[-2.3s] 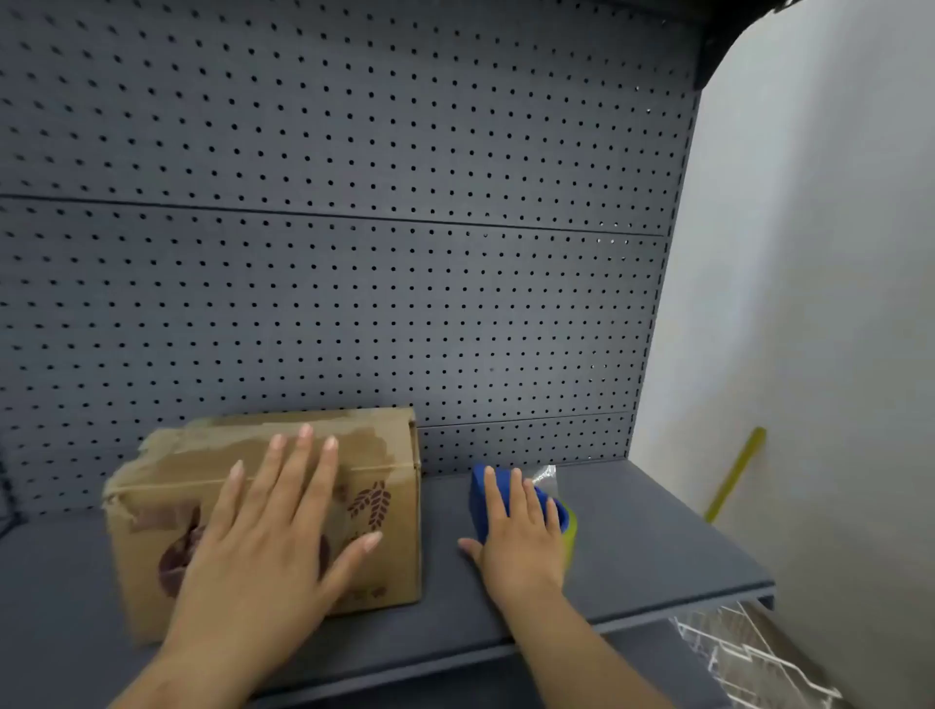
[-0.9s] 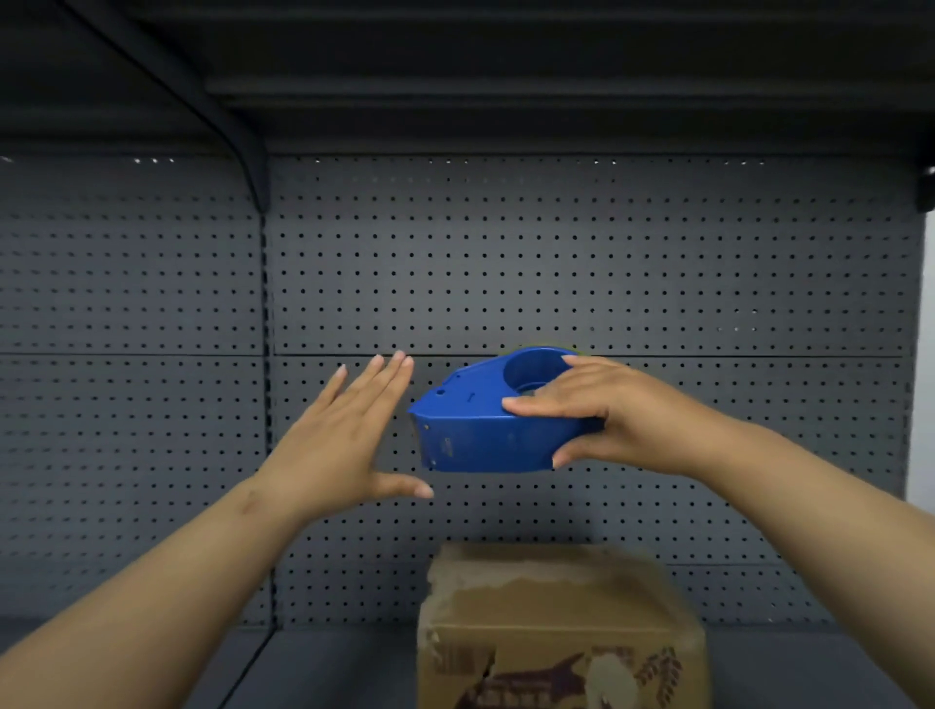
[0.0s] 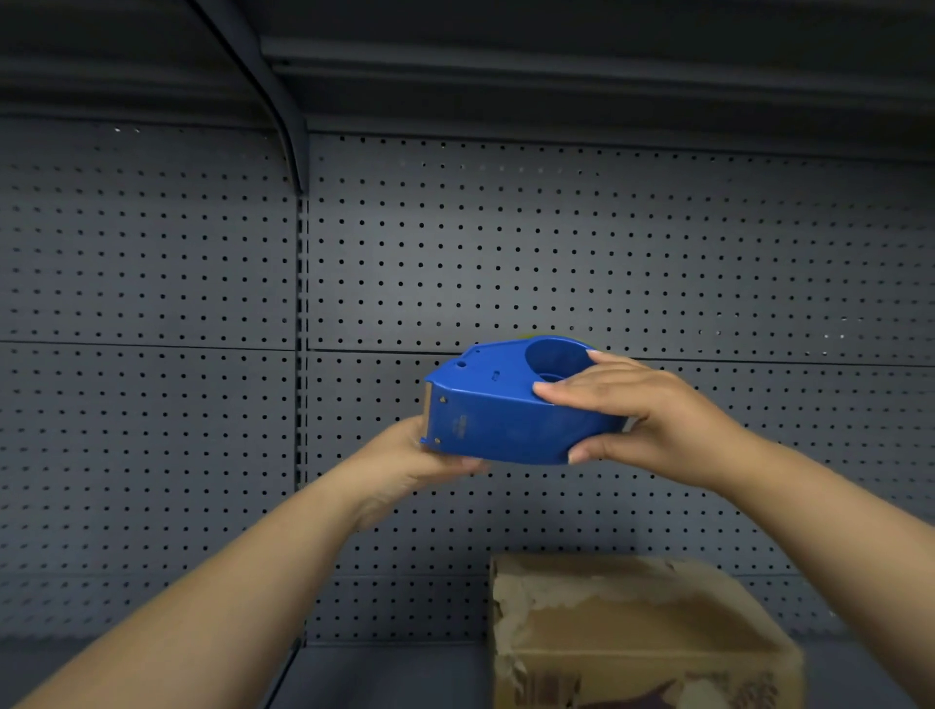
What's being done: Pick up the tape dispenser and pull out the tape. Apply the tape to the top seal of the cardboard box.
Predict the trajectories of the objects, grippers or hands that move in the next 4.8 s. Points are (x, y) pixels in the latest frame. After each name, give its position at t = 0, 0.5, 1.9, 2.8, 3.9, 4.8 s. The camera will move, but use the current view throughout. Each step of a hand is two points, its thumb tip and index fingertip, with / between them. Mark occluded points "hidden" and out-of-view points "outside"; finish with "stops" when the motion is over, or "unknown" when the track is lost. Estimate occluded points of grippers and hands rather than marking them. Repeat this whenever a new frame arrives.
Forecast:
blue tape dispenser: (523, 402) (591, 430) (725, 449) (735, 439) (701, 441) (728, 474)
left hand: (489, 466)/(498, 425) (456, 444)/(453, 448) (523, 450)/(523, 419) (507, 424)/(522, 391) (505, 452)/(524, 430) (519, 458)/(523, 463)
right hand: (559, 449)/(529, 371) (625, 471)/(606, 398) (749, 474)/(747, 399) (766, 473)/(751, 384) (714, 474)/(686, 402) (741, 495)/(711, 423)

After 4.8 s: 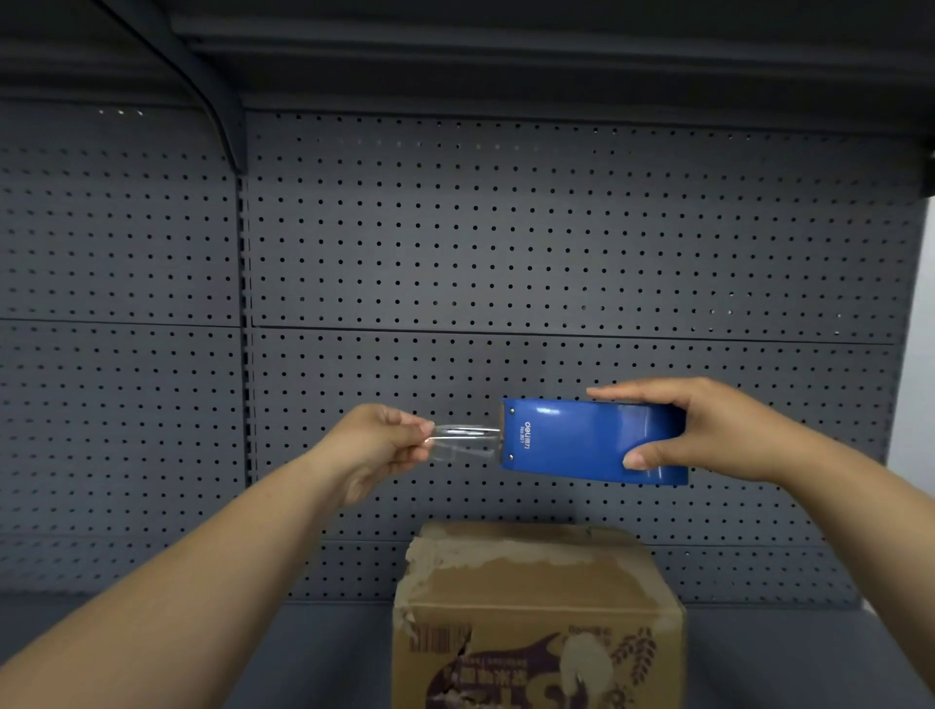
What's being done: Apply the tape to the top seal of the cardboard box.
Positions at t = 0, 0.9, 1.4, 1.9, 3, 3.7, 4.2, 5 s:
blue tape dispenser: (593, 441) (559, 506) (555, 511) (555, 514) (577, 512) (738, 528) (731, 532) (732, 551)
left hand: (433, 428)/(436, 433) (416, 529)/(400, 550) (395, 557)/(394, 551) (413, 535)/(438, 533) (464, 567)/(444, 524) (464, 567)/(446, 528) (469, 552)/(450, 495) (601, 552)/(586, 532)
right hand: (617, 463)/(586, 394) (570, 515)/(533, 470) (563, 518)/(524, 473) (564, 519)/(523, 476) (630, 540)/(544, 468) (805, 568)/(698, 489) (787, 558)/(696, 486) (791, 584)/(695, 504)

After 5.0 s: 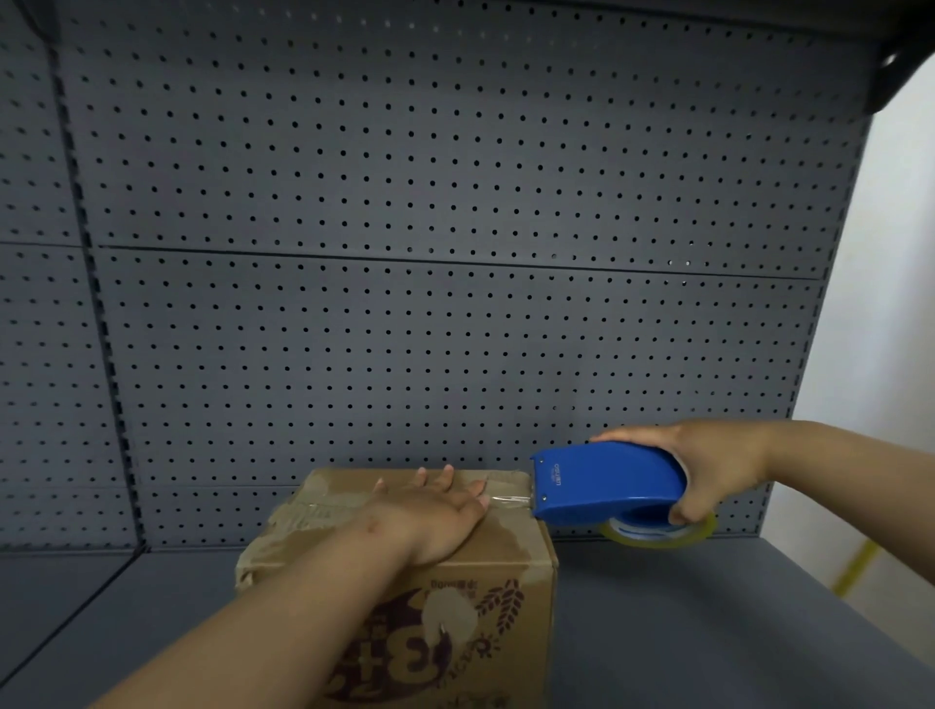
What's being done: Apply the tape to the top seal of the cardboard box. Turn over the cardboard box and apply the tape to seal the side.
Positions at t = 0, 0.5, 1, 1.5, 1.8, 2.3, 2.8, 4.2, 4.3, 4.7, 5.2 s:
blue tape dispenser: (617, 488) (635, 494) (650, 500) (625, 493) (616, 422) (585, 398) (575, 364) (395, 404) (362, 407) (268, 394) (294, 380)
brown cardboard box: (405, 592) (405, 592) (405, 592) (405, 592) (405, 592) (405, 592) (405, 592) (315, 583) (295, 579) (324, 581) (324, 581)
left hand: (487, 493)/(482, 472) (484, 490)/(482, 473) (481, 489)/(480, 472) (489, 491)/(483, 468) (528, 469)/(516, 443) (571, 510)/(544, 491) (578, 493)/(565, 497) (207, 590)/(285, 519) (181, 571)/(253, 513) (176, 355)/(229, 374) (222, 383)/(232, 392)
right hand: (668, 520)/(586, 443) (690, 535)/(607, 446) (705, 525)/(613, 463) (661, 509)/(599, 445) (645, 451)/(608, 365) (615, 434)/(585, 343) (599, 405)/(588, 309) (425, 449)/(390, 345) (402, 452)/(353, 349) (332, 442)/(255, 327) (338, 437)/(284, 322)

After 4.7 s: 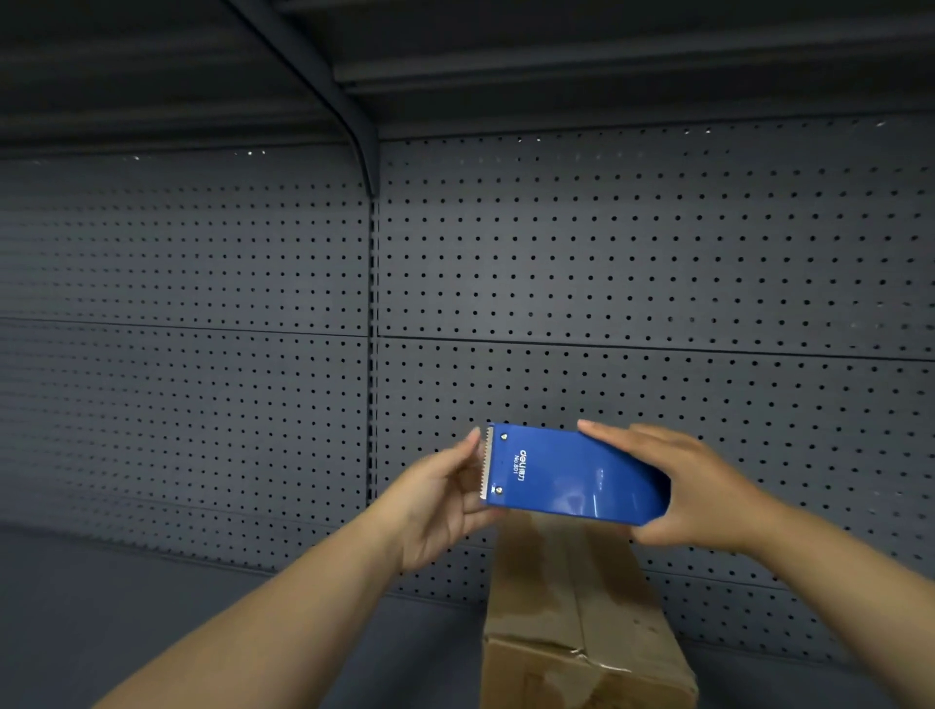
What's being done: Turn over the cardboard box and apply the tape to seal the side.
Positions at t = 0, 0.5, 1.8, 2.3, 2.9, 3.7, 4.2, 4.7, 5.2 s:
blue tape dispenser: (574, 475) (585, 463) outside (818, 688) (785, 689) (797, 692) (791, 693) outside outside
left hand: (484, 434)/(517, 451) (498, 457)/(508, 465) (493, 618)/(483, 654) (494, 618)/(487, 646) (480, 632)/(478, 664) (613, 618)/(608, 549) (604, 655)/(599, 585) (607, 662)/(594, 592) (608, 649)/(595, 603)
right hand: (621, 524)/(577, 420) (620, 518)/(584, 414) outside/(815, 612) outside/(790, 591) outside/(767, 601) outside/(777, 601) outside/(762, 600) outside/(847, 645) outside/(762, 616)

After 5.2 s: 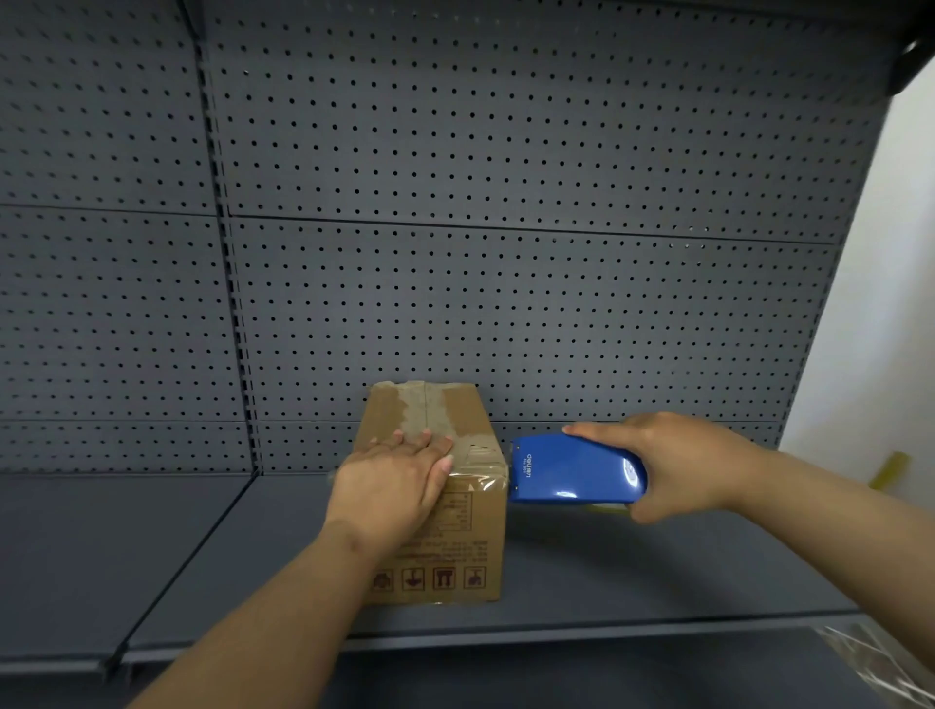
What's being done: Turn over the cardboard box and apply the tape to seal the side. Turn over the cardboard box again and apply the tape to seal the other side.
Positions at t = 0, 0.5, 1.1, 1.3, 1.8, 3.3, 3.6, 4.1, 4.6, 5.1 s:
blue tape dispenser: (579, 469) (574, 448) (598, 414) (596, 409) (608, 392) (489, 364) (477, 371) (474, 382) (566, 438) (574, 452)
brown cardboard box: (434, 494) (434, 494) (434, 494) (434, 494) (409, 496) (406, 495) (408, 504) stops
left hand: (446, 449)/(449, 434) (448, 444)/(448, 405) (513, 453)/(502, 422) (509, 456)/(508, 423) (499, 454)/(499, 430) (376, 418)/(346, 405) (365, 326)/(401, 358) (383, 373)/(389, 390) (288, 429)/(285, 447) (320, 456)/(319, 478)
right hand: (622, 504)/(560, 415) (595, 474)/(571, 394) (619, 445)/(603, 362) (619, 442)/(603, 360) (629, 430)/(622, 341) (522, 406)/(495, 318) (512, 407)/(480, 324) (516, 428)/(477, 328) (609, 497)/(563, 377) (619, 504)/(569, 398)

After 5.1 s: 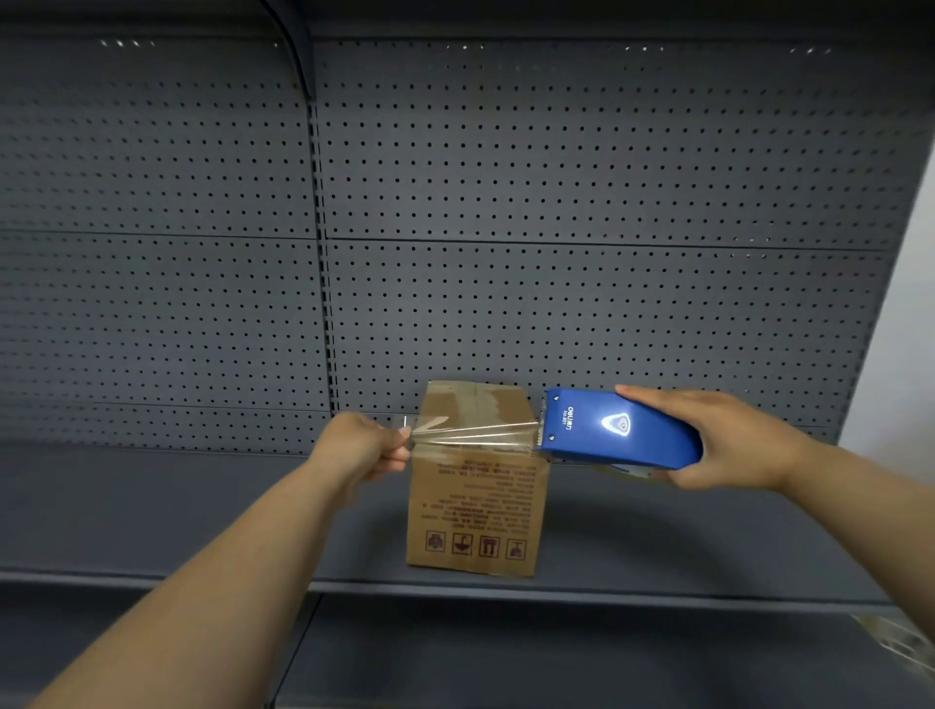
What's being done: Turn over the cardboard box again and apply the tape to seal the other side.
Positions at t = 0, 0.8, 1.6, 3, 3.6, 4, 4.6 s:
blue tape dispenser: (619, 430) (602, 435) (602, 435) (603, 440) (627, 457) (610, 452) (619, 430)
left hand: (408, 430)/(408, 447) (400, 454)/(402, 462) (404, 440)/(388, 473) (477, 442)/(456, 411) (475, 436)/(455, 416) (471, 438)/(456, 419) (468, 416)/(450, 388)
right hand: (660, 474)/(616, 384) (634, 474)/(596, 390) (628, 475)/(598, 389) (631, 481)/(599, 395) (661, 500)/(623, 413) (648, 477)/(598, 402) (638, 458)/(619, 390)

